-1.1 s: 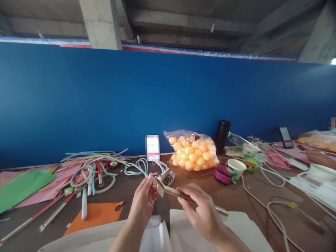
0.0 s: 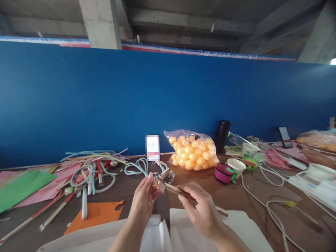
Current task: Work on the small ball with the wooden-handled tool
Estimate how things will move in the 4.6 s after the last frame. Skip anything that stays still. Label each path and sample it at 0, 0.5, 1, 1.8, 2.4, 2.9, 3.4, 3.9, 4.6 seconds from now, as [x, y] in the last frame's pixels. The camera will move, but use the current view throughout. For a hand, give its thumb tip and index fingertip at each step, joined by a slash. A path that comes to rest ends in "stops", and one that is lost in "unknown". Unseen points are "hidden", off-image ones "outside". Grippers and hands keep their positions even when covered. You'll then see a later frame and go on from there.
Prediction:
wooden-handled hammer: [183, 194] [183, 194] [179, 201] [183, 195] [182, 195] [181, 195] [179, 200] [181, 195] [182, 197]
right hand: [183, 196]/[177, 190] [183, 196]/[177, 189] [181, 204]/[174, 195] [183, 197]/[177, 191] [183, 198]/[176, 192] [182, 198]/[176, 192] [180, 203]/[173, 195] [182, 199]/[175, 192] [183, 199]/[176, 194]

